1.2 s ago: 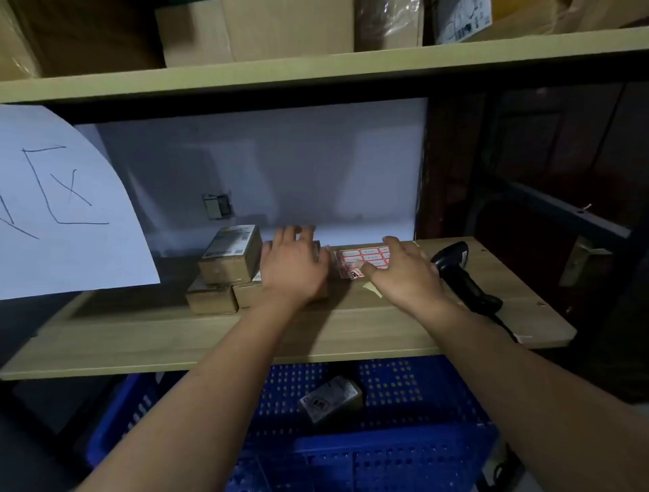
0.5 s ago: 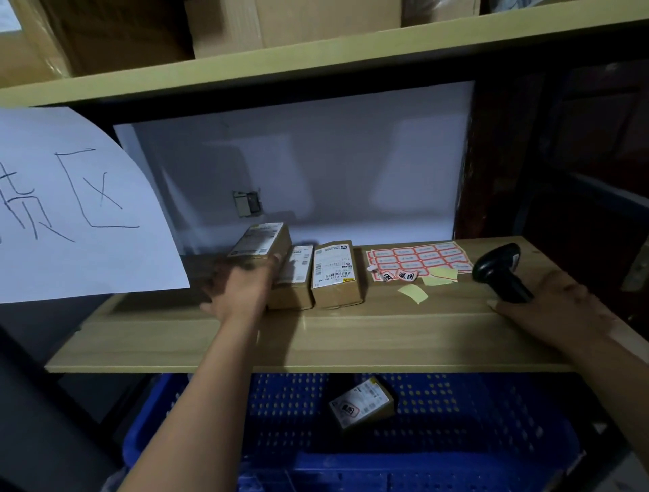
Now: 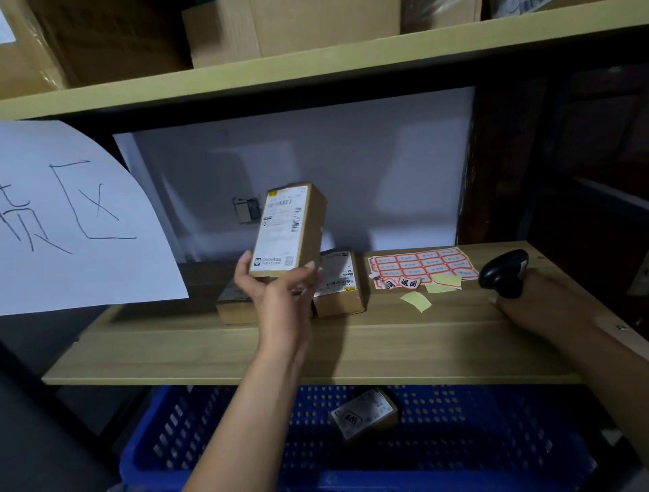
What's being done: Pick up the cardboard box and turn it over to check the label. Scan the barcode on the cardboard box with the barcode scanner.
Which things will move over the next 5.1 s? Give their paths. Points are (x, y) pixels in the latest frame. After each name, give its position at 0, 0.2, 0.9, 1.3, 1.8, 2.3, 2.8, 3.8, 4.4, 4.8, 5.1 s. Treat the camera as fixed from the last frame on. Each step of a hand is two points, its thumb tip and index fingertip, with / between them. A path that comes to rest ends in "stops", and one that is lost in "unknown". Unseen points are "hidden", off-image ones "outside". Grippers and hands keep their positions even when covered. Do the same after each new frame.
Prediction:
small cardboard box with shipping label: (288, 231) (298, 235) (305, 248) (335, 262) (351, 264) (343, 264) (341, 264) (340, 267) (334, 266) stops
black handheld barcode scanner: (509, 277) (511, 277) (515, 258) (511, 270) (476, 279) (446, 290) (423, 287) (429, 286) (455, 278) (508, 273) (508, 283)
left hand: (315, 272)/(264, 252) (318, 262)/(272, 252) (329, 288)/(293, 253) (350, 302)/(320, 269) (359, 310)/(341, 284) (356, 311)/(346, 286) (356, 312)/(346, 288) (352, 316)/(341, 290) (343, 312)/(334, 288) (339, 303)/(323, 283) (339, 301)/(322, 281)
right hand: (495, 301)/(506, 292) (507, 299)/(509, 296) (495, 268)/(496, 266) (478, 254)/(478, 285) (439, 247)/(428, 289) (415, 257)/(417, 294) (398, 252)/(394, 277) (402, 251)/(401, 281) (420, 254)/(424, 283) (494, 296)/(519, 277) (484, 303)/(517, 278)

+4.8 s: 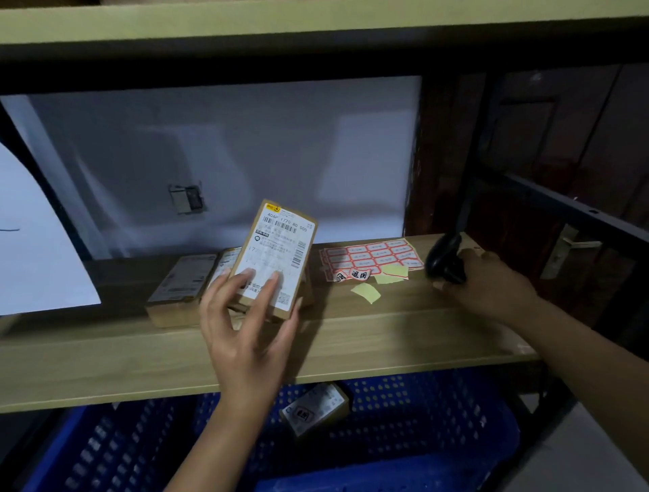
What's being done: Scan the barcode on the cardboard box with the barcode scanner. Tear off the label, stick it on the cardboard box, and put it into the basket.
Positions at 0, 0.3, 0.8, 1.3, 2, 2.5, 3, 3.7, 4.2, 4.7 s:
small cardboard box with shipping label: (274, 258) (276, 259) (275, 268) (287, 274) (291, 273) (294, 272) (304, 279) (340, 437) (328, 434) (327, 400)
black handheld barcode scanner: (450, 263) (450, 272) (458, 279) (466, 286) stops
red-bordered sticker with handwritten characters: (360, 275) (360, 275) (360, 275) (357, 273) (297, 274) (287, 285) (296, 295) (314, 455) (301, 428) (309, 396)
left hand: (288, 299)/(269, 278) (288, 297)/(269, 276) (288, 304)/(271, 282) (300, 312)/(283, 290) (307, 313)/(290, 292) (306, 309)/(276, 285) (312, 320)/(283, 289) outside/(301, 421) (306, 455)/(307, 400) (299, 445)/(317, 393)
right hand: (438, 285)/(460, 266) (430, 292)/(458, 267) (408, 255)/(424, 236) (364, 270)/(365, 261) (310, 269)/(314, 273) (297, 279)/(327, 272) (311, 297)/(322, 284) (334, 452)/(376, 399) (330, 412)/(338, 418) (335, 402)/(340, 389)

